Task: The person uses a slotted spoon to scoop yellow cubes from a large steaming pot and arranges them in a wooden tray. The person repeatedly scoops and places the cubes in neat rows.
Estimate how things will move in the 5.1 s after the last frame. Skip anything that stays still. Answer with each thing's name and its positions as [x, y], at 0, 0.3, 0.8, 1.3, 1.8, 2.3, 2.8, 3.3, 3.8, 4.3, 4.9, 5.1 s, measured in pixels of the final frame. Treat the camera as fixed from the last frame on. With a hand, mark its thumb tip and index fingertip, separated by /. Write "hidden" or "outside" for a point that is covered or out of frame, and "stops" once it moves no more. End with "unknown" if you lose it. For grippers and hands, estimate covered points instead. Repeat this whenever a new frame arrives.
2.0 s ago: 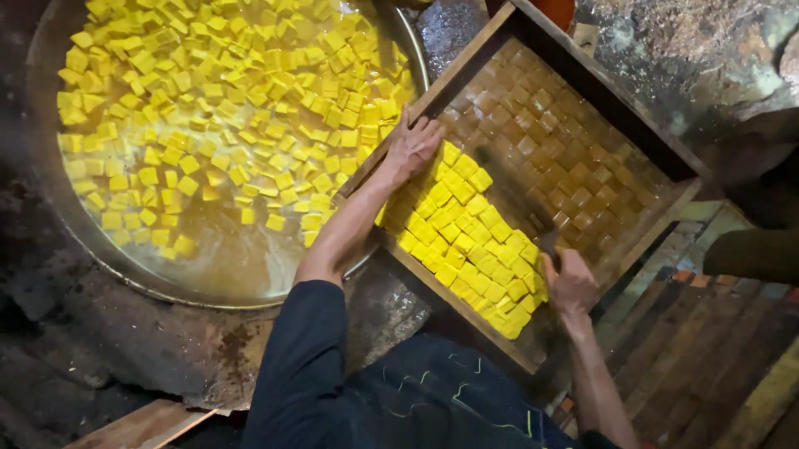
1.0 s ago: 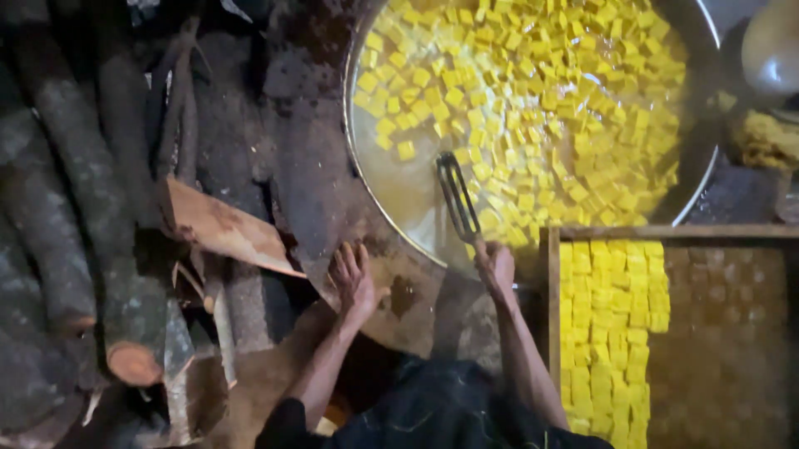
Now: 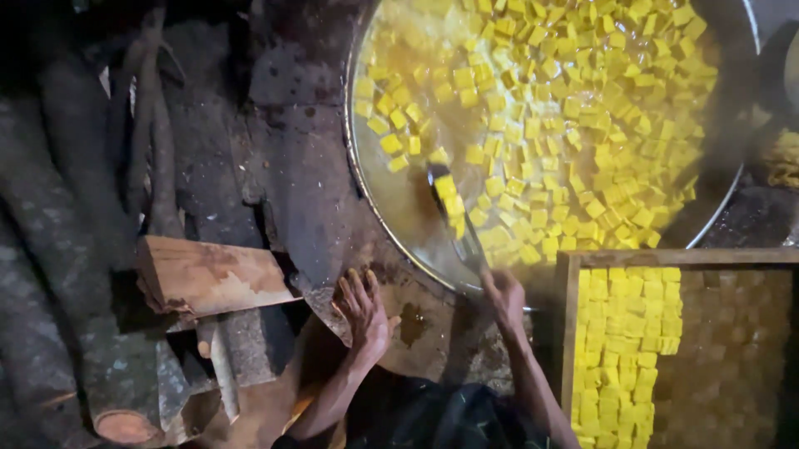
black slotted spoon: [463, 233] [473, 222] [546, 193] outside outside [656, 380] [475, 230] [436, 147] [476, 153] [531, 137] outside outside
bunch of yellow cubes: [451, 200] [458, 193] [559, 125] [709, 426] [645, 393] hidden hidden hidden hidden hidden hidden hidden
bunch of yellow cubes: hidden hidden hidden hidden hidden hidden hidden [427, 102] [465, 125] [545, 78] outside outside
left hand: [398, 321]/[368, 274] [398, 324]/[370, 276] [392, 323]/[368, 275] [507, 318]/[514, 289] [644, 370]/[675, 366] [532, 328]/[544, 310] [405, 302]/[379, 265] [403, 300]/[378, 260] [407, 302]/[381, 263] [403, 295]/[383, 255] [502, 319]/[510, 295] [586, 363]/[604, 345]
right hand: [484, 276]/[487, 274] [481, 260]/[487, 261] [555, 258]/[552, 252] outside outside [628, 441]/[626, 436] [489, 261]/[497, 266] [452, 186]/[453, 191] [475, 182]/[480, 186] [534, 199]/[532, 199] outside outside

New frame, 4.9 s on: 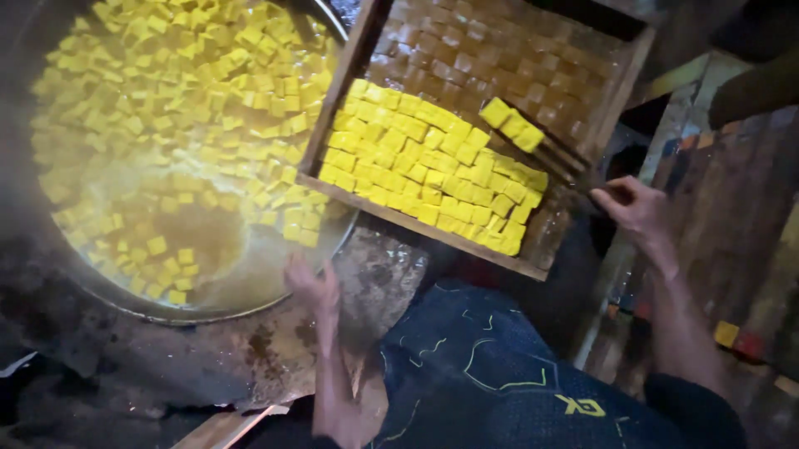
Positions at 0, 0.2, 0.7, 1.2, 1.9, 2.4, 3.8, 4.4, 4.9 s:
black slotted spoon: [557, 156] [585, 166] [598, 172] [357, 182] [201, 243] [402, 159] [590, 196] [275, 240] [228, 227]
bunch of yellow cubes: [512, 126] [528, 139] [513, 151] hidden hidden hidden hidden hidden hidden
yellow cube: hidden hidden hidden hidden [147, 238] [357, 124] [503, 207] hidden hidden
left hand: [328, 260]/[300, 249] [391, 199]/[373, 181] [501, 147]/[504, 128] [298, 283]/[272, 280] [291, 338]/[238, 341] [300, 310]/[260, 309] [499, 227]/[514, 213] [293, 331]/[237, 344] [288, 329]/[235, 339]
right hand: [598, 191]/[609, 185] [618, 196]/[631, 185] [626, 212]/[645, 210] [412, 211]/[416, 208] [241, 248]/[252, 242] [449, 194]/[454, 188] [613, 247]/[617, 248] [321, 237]/[334, 235] [241, 232]/[260, 235]

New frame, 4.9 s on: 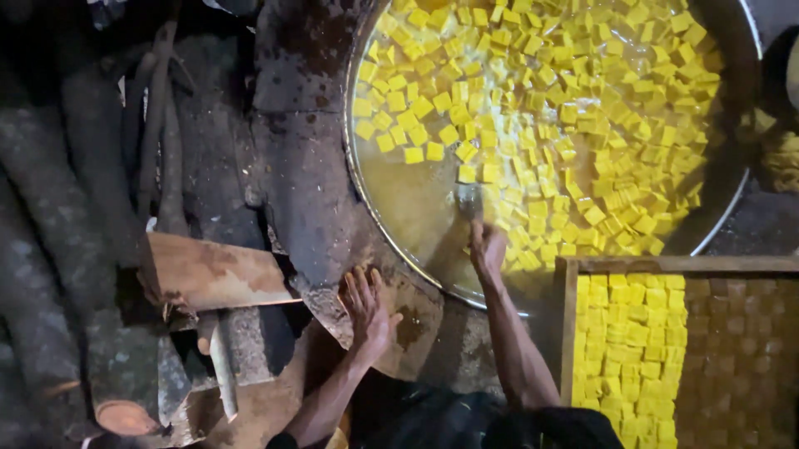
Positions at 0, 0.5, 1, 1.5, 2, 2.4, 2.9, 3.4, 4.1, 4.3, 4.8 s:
black slotted spoon: [471, 202] [473, 187] [453, 170] [555, 221] [737, 407] [735, 394] [732, 435] [675, 337] [471, 187] [440, 170] [459, 159]
bunch of yellow cubes: hidden [459, 163] [442, 140] [555, 184] [747, 365] [709, 335] [697, 309] hidden hidden hidden hidden
bunch of yellow cubes: hidden hidden hidden hidden hidden hidden hidden hidden hidden [424, 134] [454, 122]
left hand: [403, 317]/[374, 271] [402, 318]/[373, 272] [400, 320]/[372, 276] [399, 319]/[375, 273] [547, 291]/[555, 262] [692, 300]/[726, 302] [697, 353]/[719, 336] [519, 292]/[524, 274] [393, 309]/[363, 266] [393, 307]/[363, 264] [388, 305]/[368, 263]
right hand: [475, 221]/[472, 235] [485, 210]/[491, 217] [465, 196]/[469, 204] [563, 281]/[557, 281] outside [707, 437]/[723, 446] outside [646, 397]/[639, 392] [480, 199]/[491, 199] [454, 186]/[457, 199] [473, 198]/[472, 208]

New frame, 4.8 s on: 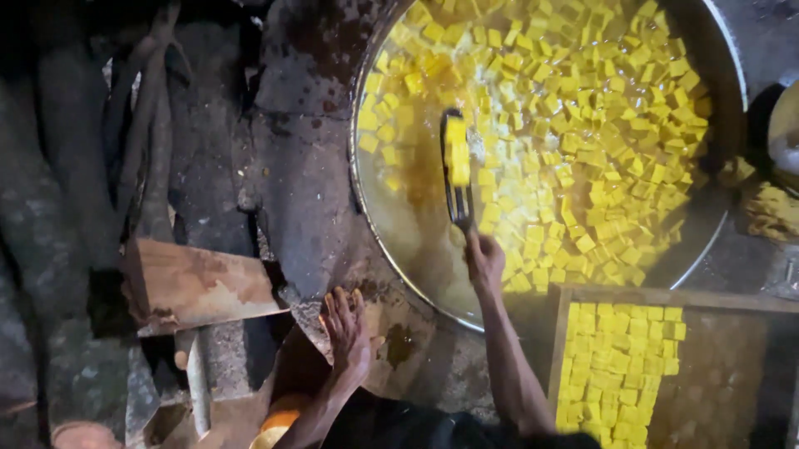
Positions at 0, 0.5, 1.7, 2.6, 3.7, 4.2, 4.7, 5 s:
black slotted spoon: [458, 190] [479, 150] outside [639, 402] [412, 186] [467, 209] outside outside
bunch of yellow cubes: [457, 151] [481, 113] [665, 435] hidden hidden hidden hidden hidden
bunch of yellow cubes: hidden hidden hidden hidden [384, 145] [454, 163] [681, 425] outside
left hand: [369, 336]/[353, 292] [375, 341]/[355, 291] [628, 400]/[647, 381] [471, 330]/[476, 302] [372, 332]/[345, 288] [376, 332]/[357, 289] [393, 306]/[379, 271] [488, 320]/[494, 292]
right hand: [469, 233]/[466, 241] [486, 192]/[480, 196] outside outside [425, 206]/[434, 211] [484, 258]/[486, 258] outside outside

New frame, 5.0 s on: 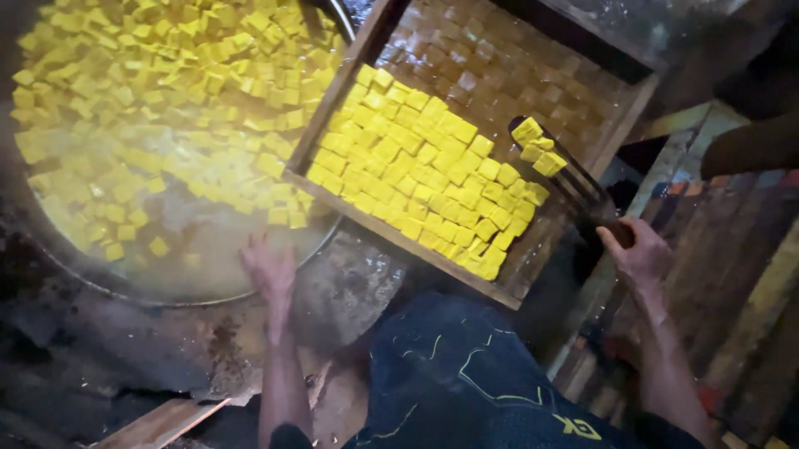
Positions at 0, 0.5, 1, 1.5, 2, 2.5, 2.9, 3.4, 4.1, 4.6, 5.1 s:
black slotted spoon: [577, 187] [624, 182] [613, 204] [518, 130] [251, 230] [172, 223] [325, 150] [587, 203] [655, 179] [655, 237] [646, 243]
bunch of yellow cubes: hidden hidden hidden hidden hidden [90, 226] [257, 122] [568, 151] [548, 189] [545, 161] [549, 156]
left hand: [293, 246]/[264, 232] [532, 164]/[535, 140] [519, 157]/[526, 141] [298, 254]/[283, 242] [268, 325]/[214, 339] [272, 339]/[220, 347] [276, 324]/[222, 332] [380, 194]/[364, 173] [534, 163]/[550, 140] [553, 192]/[560, 182] [543, 185]/[554, 174]
right hand: [601, 229]/[620, 218] [632, 243]/[642, 228] [623, 259]/[636, 256] [532, 188]/[545, 183] [280, 232]/[296, 223] [214, 233]/[225, 229] [377, 183]/[382, 178] [605, 247]/[619, 246] [674, 237]/[694, 235] [669, 288]/[676, 292] [658, 292]/[664, 295]

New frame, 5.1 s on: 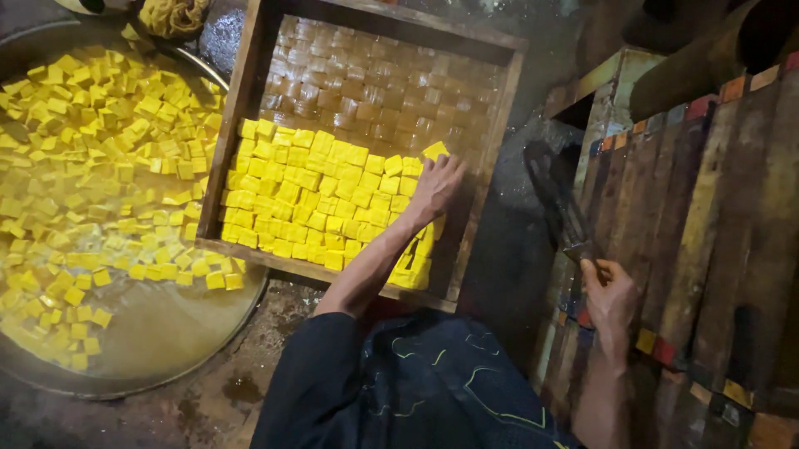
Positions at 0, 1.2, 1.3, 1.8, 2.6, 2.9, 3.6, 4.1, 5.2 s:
black slotted spoon: [563, 216] [197, 308] [203, 309] [151, 300] [65, 306] [115, 219] [324, 102] [357, 103] [157, 309]
bunch of yellow cubes: [437, 158] [386, 197] [386, 197] hidden hidden hidden hidden hidden hidden
bunch of yellow cubes: hidden hidden hidden [119, 288] [51, 297] [106, 205] [264, 111] [283, 105] [187, 158]
left hand: [454, 184]/[461, 171] [218, 401]/[165, 429] [224, 399]/[173, 426] [222, 398]/[175, 420] [226, 396]/[177, 416] [228, 387]/[177, 405] [225, 173]/[198, 155] [298, 101]/[294, 78] [212, 400]/[157, 422]
right hand: [585, 262]/[594, 262] [235, 302]/[253, 290] [234, 302]/[252, 288] [168, 304]/[185, 296] [108, 300]/[123, 293] [180, 226]/[186, 222] [355, 133]/[364, 120] [384, 143]/[395, 131] [183, 308]/[200, 296]

